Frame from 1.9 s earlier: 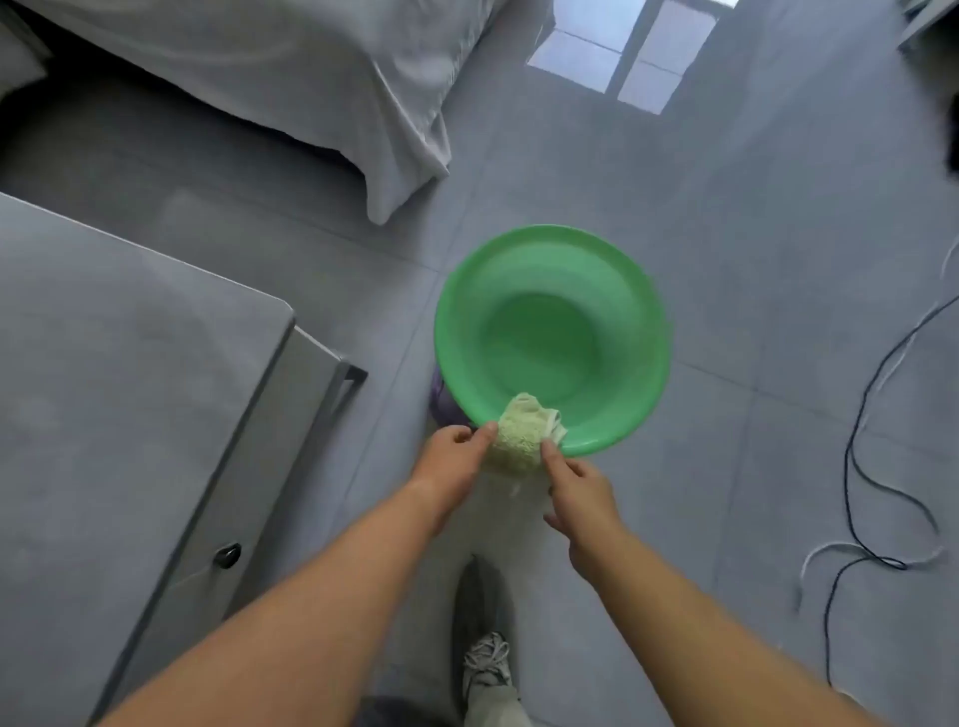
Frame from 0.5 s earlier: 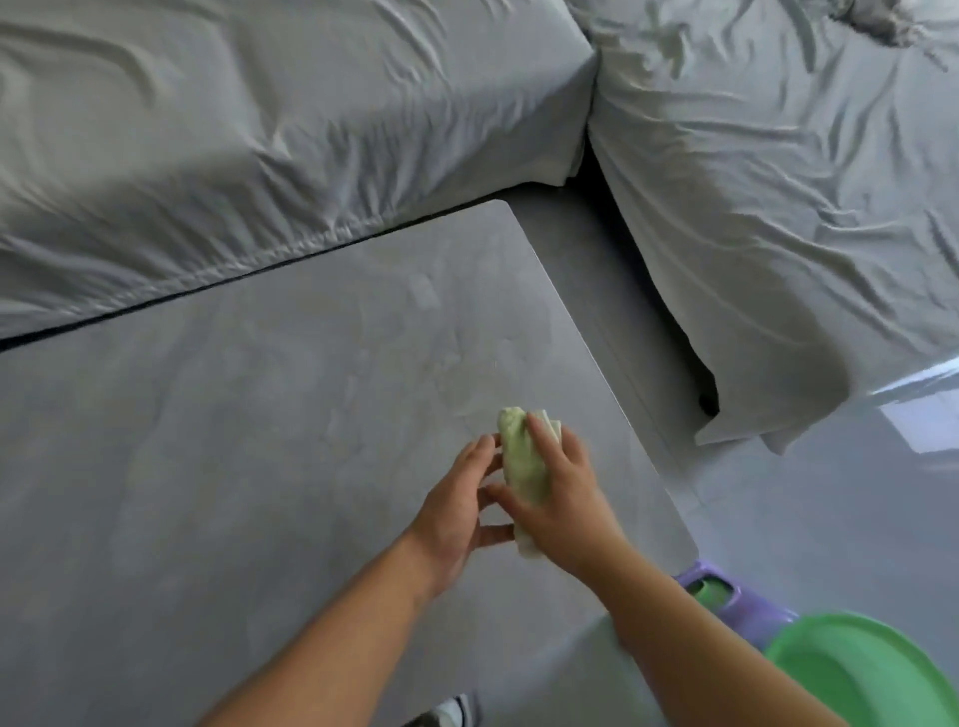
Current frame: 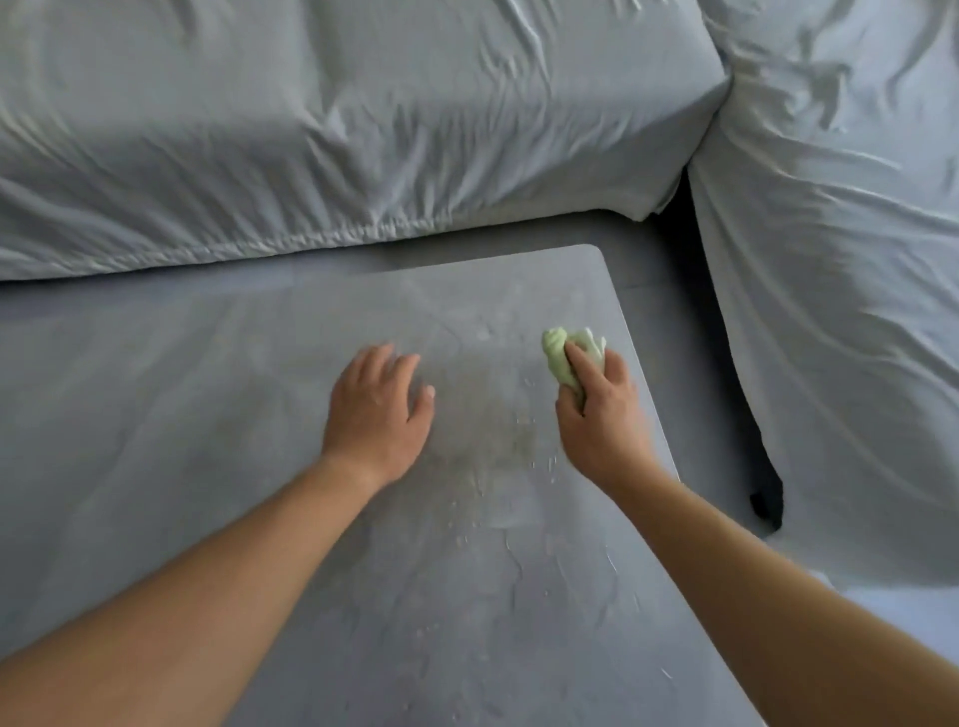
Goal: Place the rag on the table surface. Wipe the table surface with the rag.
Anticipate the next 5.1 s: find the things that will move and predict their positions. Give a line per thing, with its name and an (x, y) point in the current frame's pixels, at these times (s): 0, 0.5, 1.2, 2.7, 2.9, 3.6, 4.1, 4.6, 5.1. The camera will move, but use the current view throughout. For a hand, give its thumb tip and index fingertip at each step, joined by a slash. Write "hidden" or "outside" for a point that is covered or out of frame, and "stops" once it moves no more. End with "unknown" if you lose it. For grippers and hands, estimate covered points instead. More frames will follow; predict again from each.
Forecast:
light green rag: (574, 361) (538, 307) (525, 257) (557, 260) (539, 322) (558, 278) (570, 291) (463, 321) (446, 428)
left hand: (427, 386)/(408, 367) (405, 377)/(382, 341) (403, 380)/(379, 335) (430, 376)/(387, 337) (432, 380)/(386, 338) (426, 378)/(387, 333) (413, 396)/(387, 350) (400, 408)/(389, 362) (398, 444)/(388, 403)
right hand: (569, 386)/(569, 344) (523, 345)/(514, 300) (521, 293)/(517, 245) (568, 293)/(549, 252) (557, 354)/(534, 320) (572, 306)/(550, 271) (562, 328)/(559, 281) (480, 364)/(458, 316) (473, 470)/(441, 427)

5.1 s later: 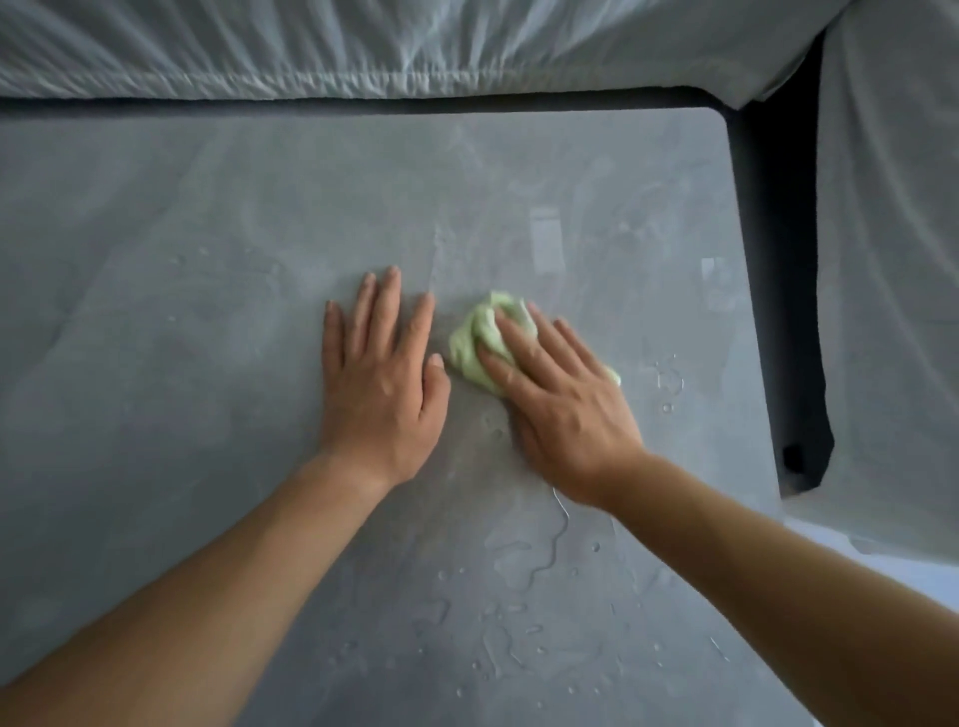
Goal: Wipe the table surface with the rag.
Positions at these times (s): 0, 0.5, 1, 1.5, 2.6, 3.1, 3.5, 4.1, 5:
light green rag: (493, 342) (502, 375) (565, 340) (657, 318) (578, 436) (527, 445) (513, 423) (548, 448) (676, 468)
left hand: (431, 355)/(419, 301) (433, 357)/(419, 296) (464, 370)/(439, 307) (465, 373)/(437, 307) (471, 413)/(447, 344) (443, 460)/(425, 391) (439, 484)/(419, 410) (441, 487)/(420, 412) (454, 533)/(436, 458)
right hand: (522, 397)/(487, 340) (537, 431)/(500, 373) (585, 395)/(562, 335) (669, 372)/(650, 309) (593, 509)/(577, 436) (548, 511)/(525, 445) (527, 488)/(511, 414) (572, 510)/(549, 439) (683, 528)/(675, 451)

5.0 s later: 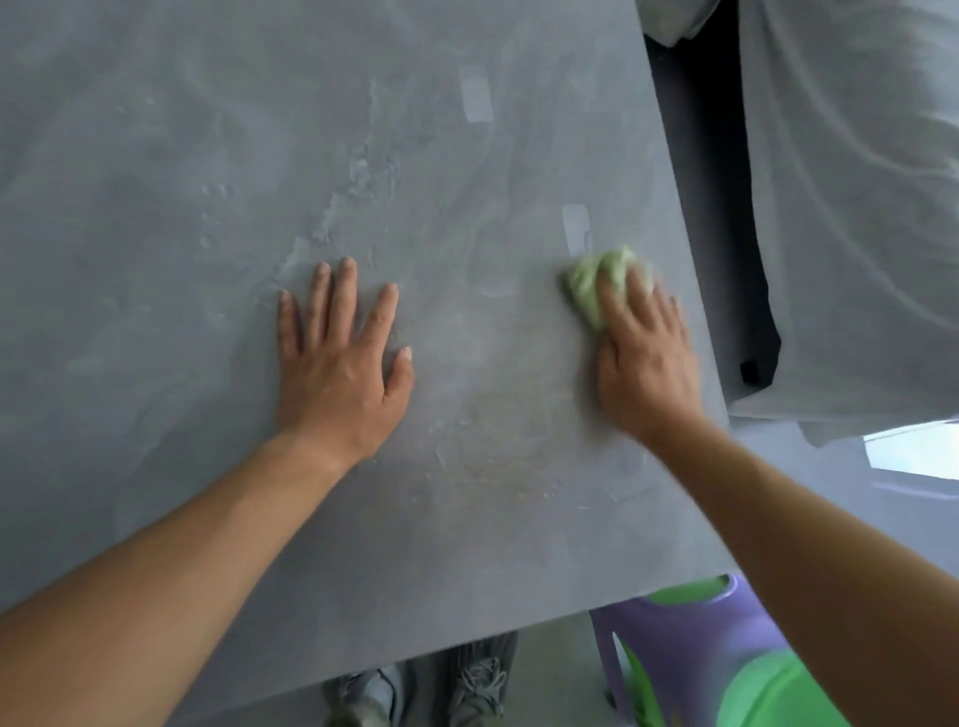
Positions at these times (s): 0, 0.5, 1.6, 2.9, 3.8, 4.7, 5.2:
light green rag: (605, 288) (664, 294) (451, 364) (593, 389) (670, 427) (462, 479) (555, 467)
left hand: (401, 351)/(382, 288) (401, 353)/(383, 287) (386, 364)/(376, 295) (411, 432)/(399, 354) (409, 432)/(399, 355) (376, 467)/(377, 404) (421, 500)/(400, 428)
right hand: (615, 340)/(605, 276) (663, 343)/(656, 281) (475, 422)/(447, 366) (597, 450)/(590, 381) (669, 478)/(661, 418) (489, 530)/(463, 480) (579, 523)/(557, 465)

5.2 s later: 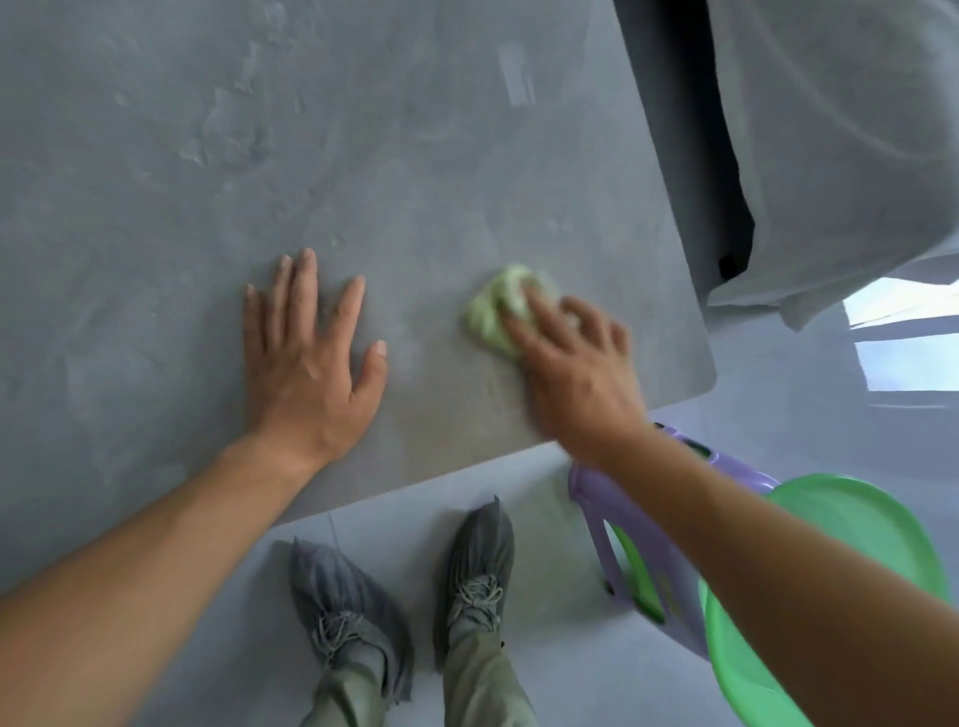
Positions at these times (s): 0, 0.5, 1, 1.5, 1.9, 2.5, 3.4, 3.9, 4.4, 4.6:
light green rag: (509, 310) (640, 293) (456, 295) (350, 325) (356, 207) outside outside outside outside outside
left hand: (372, 343)/(346, 278) (388, 351)/(354, 285) (337, 331)/(323, 277) (252, 293)/(246, 235) (207, 260)/(198, 203) outside outside (130, 11)/outside (131, 20)/outside (133, 22)/outside
right hand: (538, 365)/(510, 307) (648, 346)/(632, 289) (474, 365)/(446, 299) (381, 384)/(345, 324) (351, 260)/(347, 202) outside outside outside outside outside

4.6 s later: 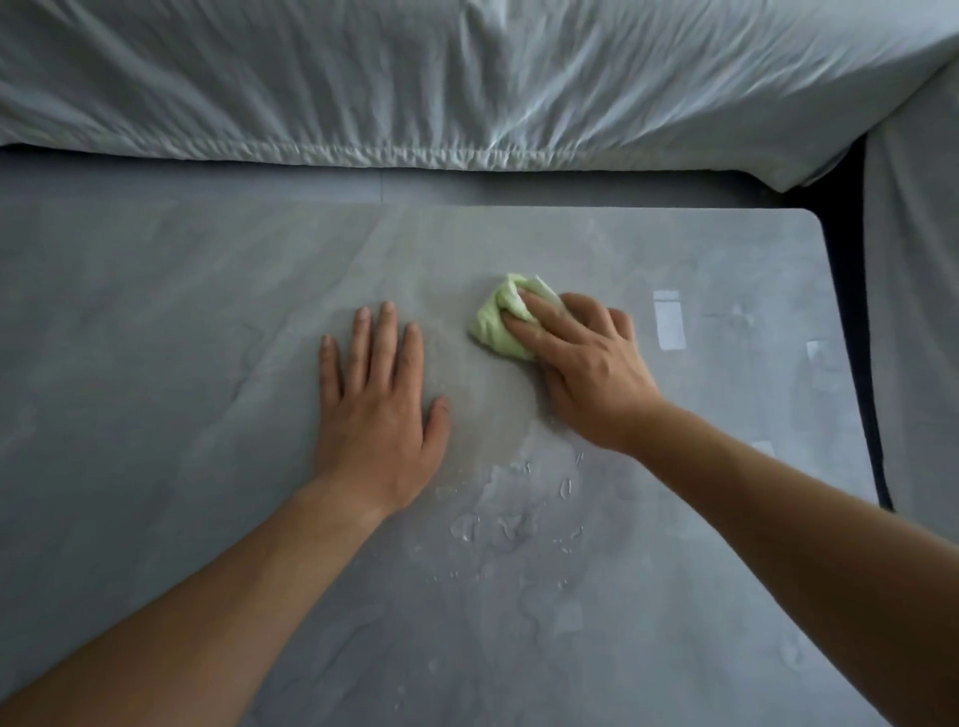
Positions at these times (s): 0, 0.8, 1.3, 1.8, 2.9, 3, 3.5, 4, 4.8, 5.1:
light green rag: (514, 316) (523, 390) (472, 292) (512, 350) (452, 387) (440, 429) (522, 533) (546, 546) (453, 591) (430, 580)
left hand: (439, 399)/(405, 329) (417, 441)/(400, 372) (413, 460)/(396, 385) (406, 478)/(381, 407) (403, 523)/(379, 441) (399, 524)/(374, 445) (413, 571)/(387, 487) (414, 570)/(388, 485) (346, 643)/(344, 556) (346, 643)/(346, 558)
right hand: (541, 359)/(509, 318) (544, 443)/(517, 384) (484, 344)/(460, 287) (520, 410)/(500, 348) (469, 438)/(443, 380) (453, 482)/(426, 425) (526, 583)/(513, 534) (536, 604)/(538, 537) (454, 644)/(449, 581) (432, 638)/(413, 575)

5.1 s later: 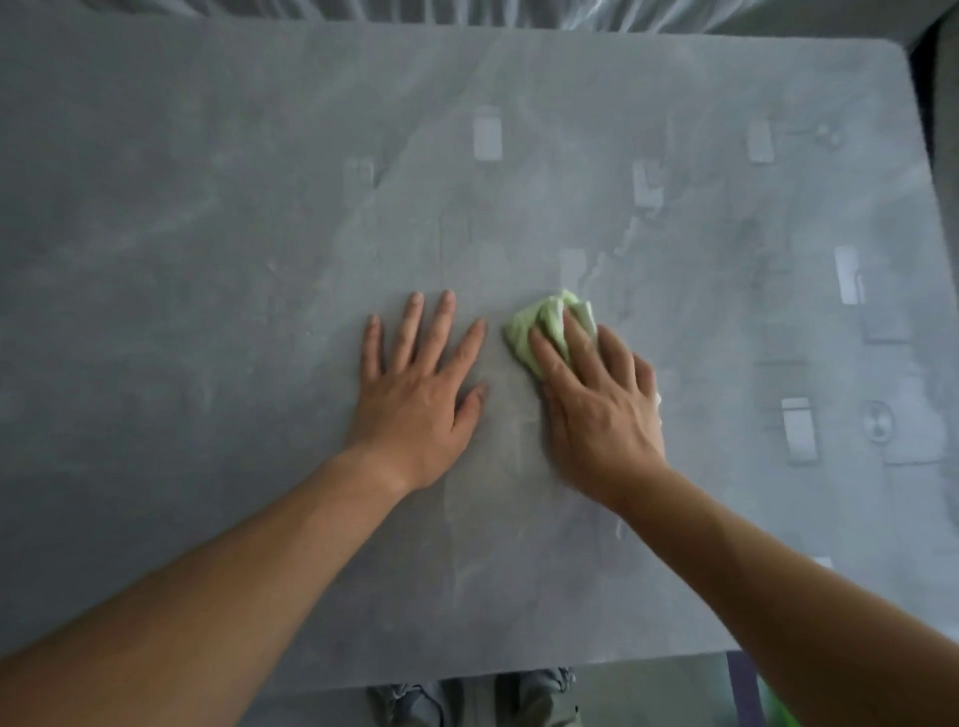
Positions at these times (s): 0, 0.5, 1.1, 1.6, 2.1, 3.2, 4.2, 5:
light green rag: (550, 334) (515, 398) (562, 345) (656, 367) (617, 448) (520, 500) (439, 460) (456, 338)
left hand: (478, 385)/(473, 323) (452, 408)/(445, 341) (454, 420)/(442, 351) (478, 456)/(465, 385) (480, 455)/(466, 383) (373, 492)/(373, 424) (354, 439)/(349, 371) (376, 316)/(355, 252)
right hand: (549, 389)/(536, 328) (534, 452)/(510, 398) (566, 387)/(560, 337) (646, 413)/(649, 354) (608, 510)/(609, 443) (501, 556)/(518, 483) (447, 523)/(438, 458) (467, 394)/(453, 336)

